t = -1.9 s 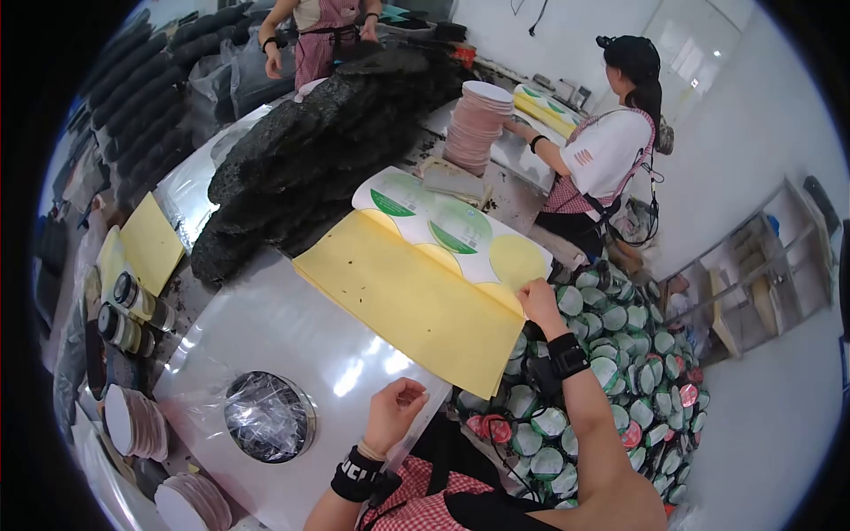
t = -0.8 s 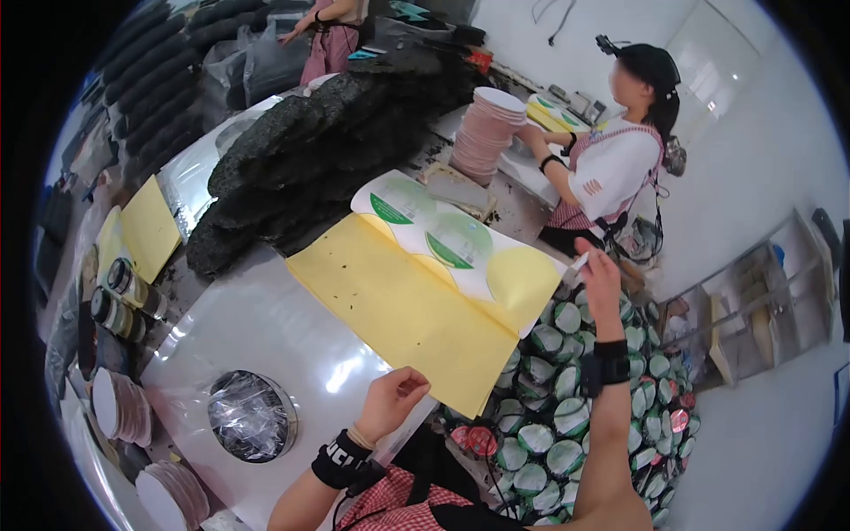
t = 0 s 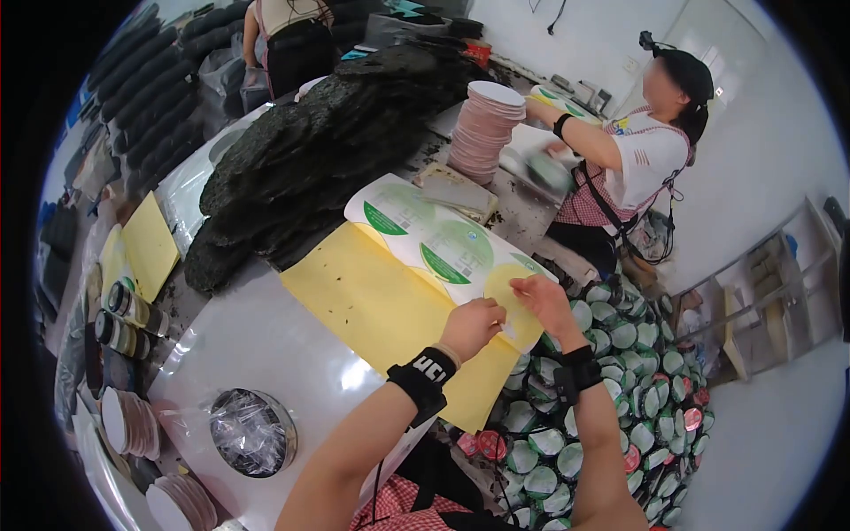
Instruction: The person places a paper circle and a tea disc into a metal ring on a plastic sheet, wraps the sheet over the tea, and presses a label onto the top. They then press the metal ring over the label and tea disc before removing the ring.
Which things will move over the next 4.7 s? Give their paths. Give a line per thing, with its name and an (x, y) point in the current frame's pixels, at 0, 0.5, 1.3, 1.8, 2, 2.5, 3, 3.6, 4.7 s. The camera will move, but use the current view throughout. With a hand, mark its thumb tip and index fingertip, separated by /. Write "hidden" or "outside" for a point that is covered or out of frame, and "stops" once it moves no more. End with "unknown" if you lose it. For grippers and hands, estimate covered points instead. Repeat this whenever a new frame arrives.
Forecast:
metal ring: (254, 433) (254, 433) (254, 433) (254, 433) (254, 433) (254, 433) (254, 433) (254, 433) (262, 467)
plastic-wrapped tea disc: (250, 431) (250, 431) (250, 431) (250, 431) (250, 431) (250, 431) (250, 431) (250, 431) (264, 515)
round green label: (456, 252) (456, 252) (459, 241) (465, 238) (476, 227) (413, 221) (224, 434) (217, 451) outside
small white paper scrap: (507, 316) (438, 318) (444, 250) hidden hidden hidden hidden hidden hidden
left hand: (497, 328)/(499, 320) (444, 326)/(440, 318) (437, 260)/(435, 251) (437, 365)/(433, 349) (320, 487)/(293, 480) (267, 444)/(240, 422) (270, 440)/(250, 414) (234, 468)/(207, 442) (258, 508)/(227, 494)
right hand: (517, 303)/(520, 290) (479, 296)/(481, 286) (485, 245)/(477, 249) (485, 253)/(485, 254) (502, 240)/(499, 236) (441, 259)/(439, 249) (273, 452)/(273, 443) (238, 461)/(209, 419) (259, 513)/(236, 502)

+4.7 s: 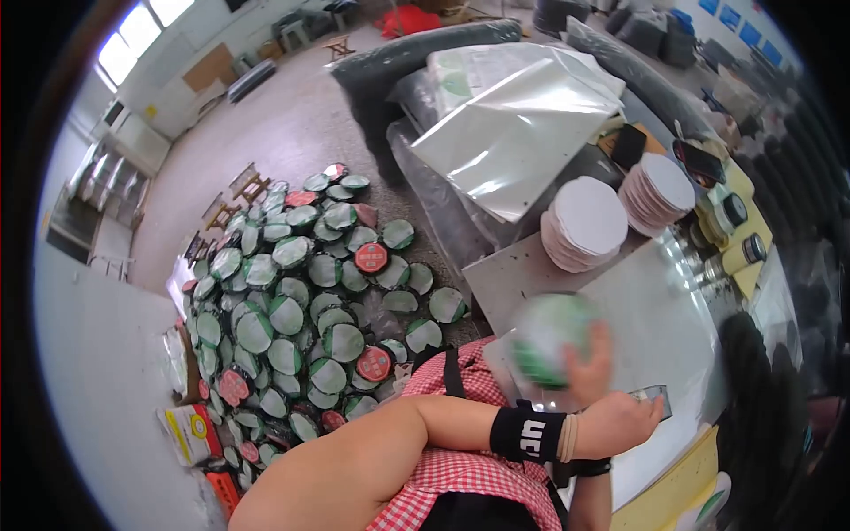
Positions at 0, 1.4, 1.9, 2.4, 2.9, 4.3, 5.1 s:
metal ring: (635, 406) (659, 383) stops
dark tea disc: hidden (795, 382) (795, 382) (787, 383) (672, 384) (661, 384) (661, 384)
white paper circle: hidden (622, 227) (617, 222) (703, 385) hidden hidden hidden
clear plastic sheet: hidden (640, 381) (640, 381) (640, 381) (640, 381) (654, 381) (671, 378)
left hand: (636, 423)/(659, 397) (579, 348)/(598, 336) (580, 245)/(594, 236) (656, 396)/(665, 395) (640, 387)/(677, 352) (622, 420)/(659, 386) (666, 371)/(669, 337)
right hand: (575, 353)/(596, 336) (599, 443)/(628, 435) (788, 443)/(785, 448) (784, 423)/(781, 423) (674, 403)/(713, 395) (648, 405)/(667, 392) (659, 395)/(676, 378)

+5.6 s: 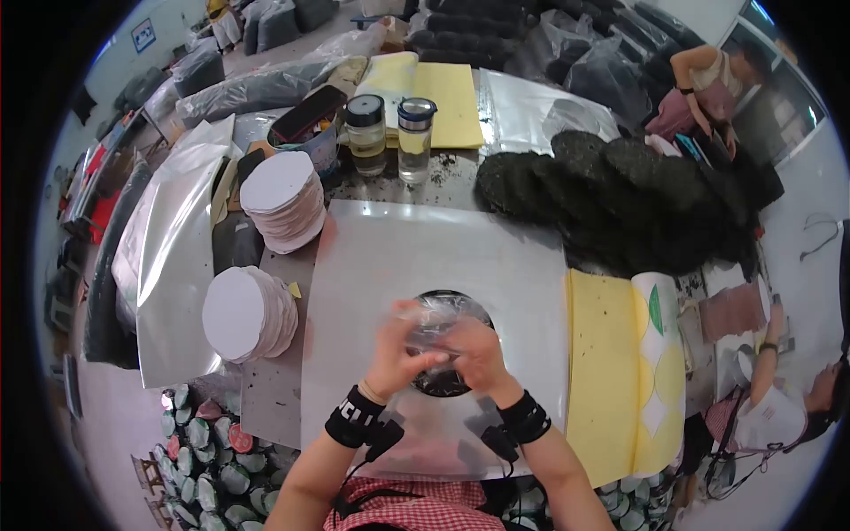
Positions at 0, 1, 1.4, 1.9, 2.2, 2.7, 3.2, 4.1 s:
metal ring: (444, 342) (444, 342) (444, 342) (444, 342) (444, 342) (435, 347) (465, 422) (364, 443)
round green label: (661, 307) (661, 307) (664, 308) (550, 315) (444, 346) (434, 348) (345, 425) hidden
dark tea disc: (444, 342) (444, 342) (444, 342) (444, 342) (444, 342) (444, 342) (344, 422) hidden
clear plastic sheet: (440, 335) (441, 345) (440, 345) (440, 345) (440, 345) (440, 345) (345, 424) hidden
left hand: (449, 358)/(434, 325) (453, 371)/(457, 324) (461, 378)/(456, 322) (461, 375)/(458, 325) (457, 378)/(462, 336) (385, 357)/(384, 329) (423, 429)/(426, 396) (328, 428)/(320, 418)
right hand: (458, 351)/(448, 322) (485, 357)/(483, 351) (649, 318)/(657, 315) (554, 355)/(573, 325) (437, 389)/(463, 331) (405, 374)/(401, 329) (421, 380)/(416, 365) (416, 480)/(423, 462)

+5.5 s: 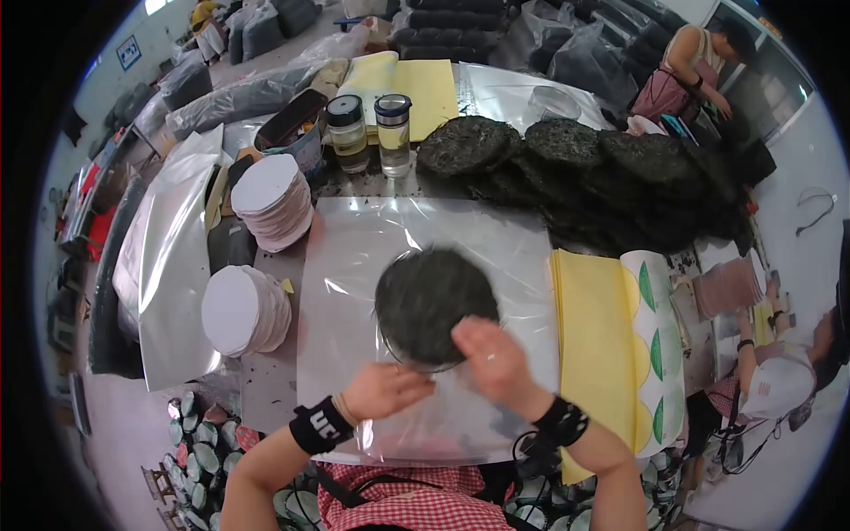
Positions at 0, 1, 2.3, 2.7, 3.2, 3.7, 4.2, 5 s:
dark tea disc: (436, 307) (433, 319) (423, 332) stops
clear plastic sheet: (428, 328) (429, 335) (427, 304) (432, 307) (423, 328) stops
left hand: (413, 395)/(428, 382) (406, 420)/(405, 398) (404, 345)/(387, 313) (440, 337)/(425, 302) (426, 346)/(425, 329) (440, 358)/(434, 313) stops
right hand: (480, 348)/(469, 326) (437, 350)/(450, 290) (406, 336)/(422, 298) (506, 269)/(497, 260) (424, 344)/(428, 343) (440, 342)/(443, 341) (654, 428)/(661, 422) (665, 426)/(664, 428)

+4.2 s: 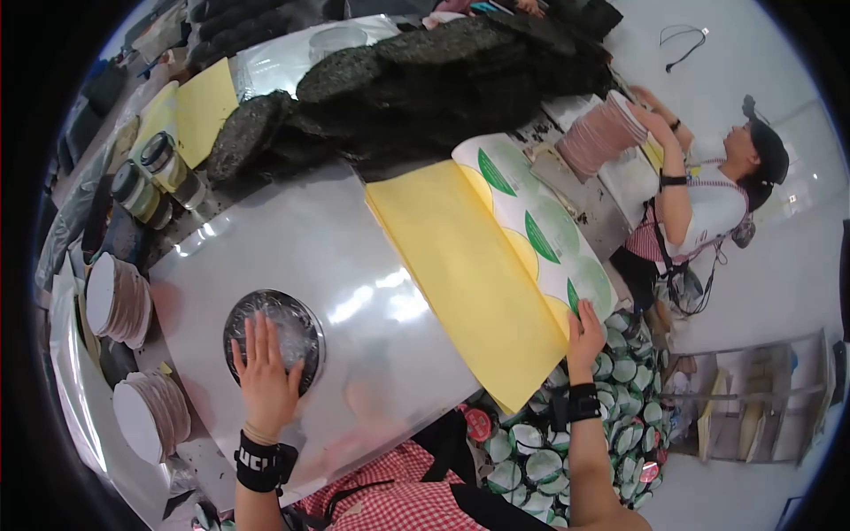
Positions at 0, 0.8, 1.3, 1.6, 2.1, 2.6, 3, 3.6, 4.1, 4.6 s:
metal ring: (274, 344) (274, 344) (274, 344) (274, 344) (280, 352) (307, 405) (294, 411) (267, 369) (270, 335) (270, 335)
round green label: (588, 292) (593, 290) (348, 327) (252, 354) (259, 360) (248, 395) hidden hidden hidden hidden
dark tea disc: (271, 344) (271, 344) (271, 344) (271, 344) (271, 344) (255, 388) hidden hidden hidden hidden
dark tea disc: (340, 74) (340, 74) (340, 74) (340, 74) (340, 74) (340, 74) (340, 74) (340, 74) (340, 74) (286, 84)
white paper circle: (138, 421) (138, 421) (138, 421) (138, 421) (138, 421) (138, 421) (138, 421) (138, 421) (136, 417) (185, 351)
clear plastic sheet: (271, 344) (271, 344) (271, 344) (271, 344) (271, 344) (256, 387) hidden hidden hidden hidden
clear plastic sheet: hidden hidden hidden hidden hidden (267, 354) (267, 354) (280, 351) (281, 335) (281, 335)
left hand: (295, 366)/(267, 323) (296, 365)/(266, 321) (301, 365)/(271, 325) (298, 367)/(281, 335) (240, 384)/(226, 359) (279, 434)/(254, 407) (273, 486)/(261, 478) (270, 491)/(266, 486) (160, 441)/(145, 427) (203, 424)/(194, 412)
right hand: (578, 313)/(583, 304) (590, 305)/(591, 306) (370, 346)/(370, 295) (298, 399)/(278, 337) (262, 395)/(228, 355) (272, 376)/(262, 347) (337, 440)/(319, 406) (311, 419)/(289, 385) (419, 365)/(415, 353) (323, 124)/(313, 99)

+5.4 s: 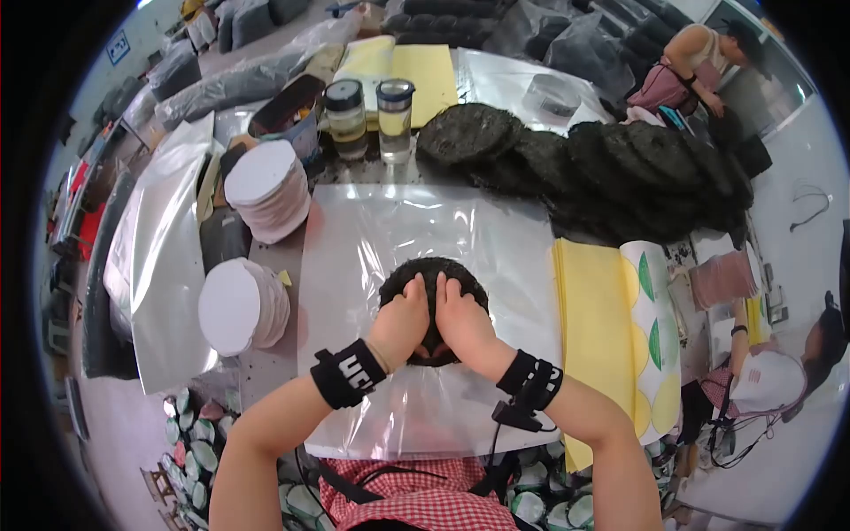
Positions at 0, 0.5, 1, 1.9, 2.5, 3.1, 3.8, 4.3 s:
round green label: (663, 342) (663, 342) (663, 342) (663, 342) (663, 342) (663, 342) (666, 339) (651, 309)
clear plastic sheet: (432, 321) (431, 325) (429, 327) (449, 297) (442, 304) (434, 319) stops
left hand: (413, 350)/(413, 282) (335, 330)/(324, 313) (302, 343)/(285, 307) (430, 337)/(417, 306) (441, 320)/(422, 283) (447, 351)/(444, 301) stops
right hand: (451, 310)/(445, 275) (442, 336)/(447, 280) (441, 343)/(448, 284) (464, 314)/(494, 278) (486, 266)/(465, 253) (447, 333)/(449, 329) (649, 352)/(655, 349) (608, 341)/(623, 325)

